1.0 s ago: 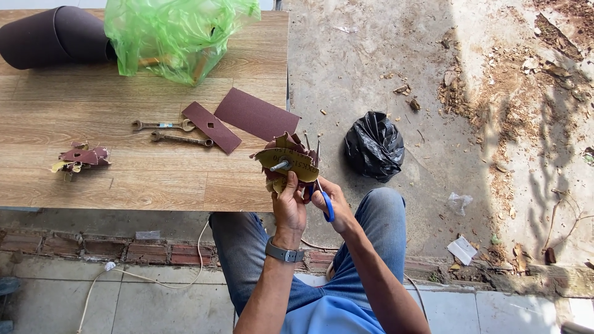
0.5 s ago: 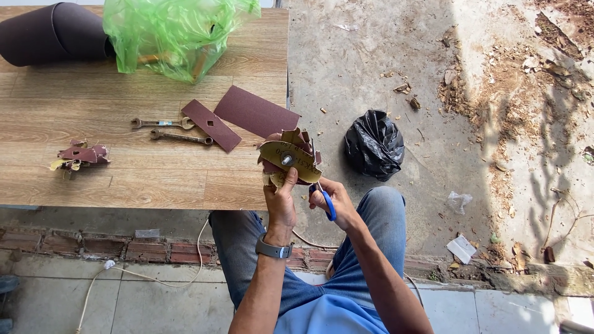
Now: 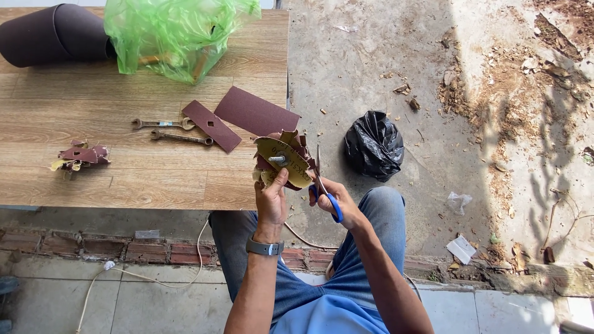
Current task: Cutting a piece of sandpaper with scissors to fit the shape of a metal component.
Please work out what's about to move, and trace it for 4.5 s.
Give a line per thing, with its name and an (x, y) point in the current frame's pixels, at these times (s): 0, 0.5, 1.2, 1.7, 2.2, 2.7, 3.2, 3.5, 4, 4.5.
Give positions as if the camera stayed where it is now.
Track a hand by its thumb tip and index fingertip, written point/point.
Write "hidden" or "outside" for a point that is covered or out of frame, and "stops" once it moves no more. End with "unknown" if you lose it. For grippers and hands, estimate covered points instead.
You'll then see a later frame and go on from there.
stack of sandpaper pieces on a metal bolt: (284, 161) (284, 158) (278, 152) (280, 153) (290, 160) (280, 161) (269, 163) (260, 164) (224, 168) (191, 173)
blue-handled scissors: (318, 181) (321, 186) (315, 183) (314, 178) (318, 173) (307, 174) (295, 173) (282, 172) (276, 129) (245, 98)
left hand: (286, 167)/(270, 153) (289, 167)/(276, 148) (270, 163)/(269, 153) (278, 167)/(281, 159) (300, 168)/(301, 175) (286, 170)/(285, 172) (272, 174)/(270, 173) (270, 179)/(270, 187) (230, 188)/(226, 183) (197, 186)/(196, 180)
right hand: (318, 198)/(304, 187) (320, 207)/(314, 202) (317, 196)/(301, 177) (312, 189)/(299, 175) (308, 180)/(300, 186) (292, 184)/(291, 183) (285, 182)/(278, 187) (270, 180)/(270, 190) (255, 143)/(281, 124) (244, 119)/(260, 84)

